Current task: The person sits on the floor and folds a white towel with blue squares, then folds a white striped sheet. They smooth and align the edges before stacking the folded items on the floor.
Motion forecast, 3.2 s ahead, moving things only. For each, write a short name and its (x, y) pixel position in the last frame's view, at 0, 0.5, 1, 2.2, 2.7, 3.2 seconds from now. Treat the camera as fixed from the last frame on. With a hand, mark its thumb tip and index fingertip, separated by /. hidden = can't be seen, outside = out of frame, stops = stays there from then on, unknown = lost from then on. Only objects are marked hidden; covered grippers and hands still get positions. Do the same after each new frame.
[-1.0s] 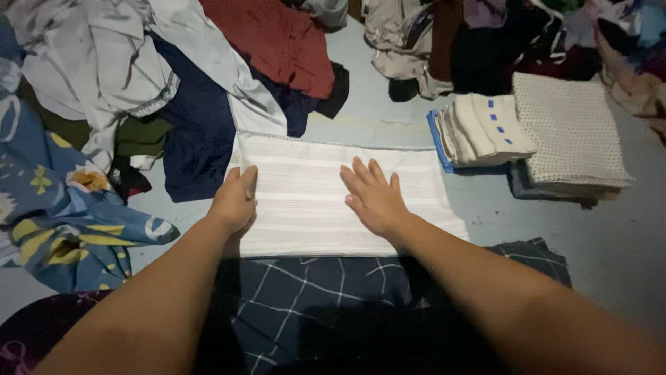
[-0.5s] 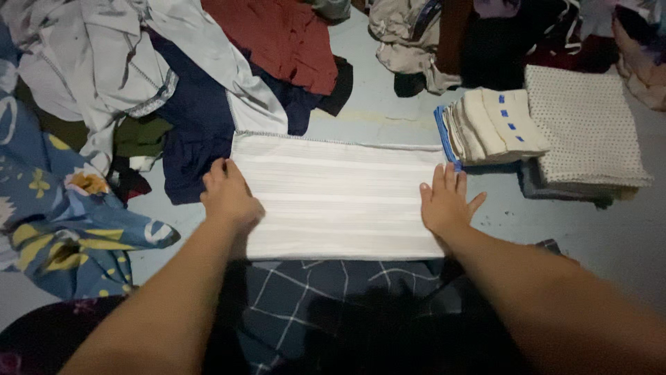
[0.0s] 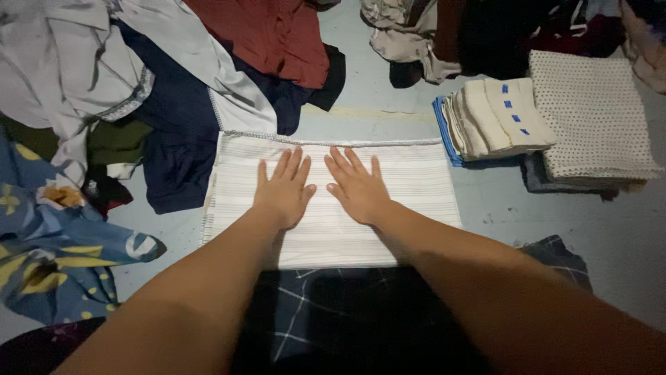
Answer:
white striped sheet: (333, 202) (333, 202) (333, 202) (333, 204) (338, 199) (348, 196)
left hand: (313, 186)/(306, 157) (302, 190)/(272, 145) (328, 226)/(311, 185) (309, 265)/(287, 222) (384, 272)/(378, 233) (376, 246)/(362, 235)
right hand: (328, 186)/(328, 157) (384, 170)/(389, 144) (346, 204)/(363, 164) (443, 233)/(450, 214) (462, 173)/(463, 153) (432, 163)/(433, 129)

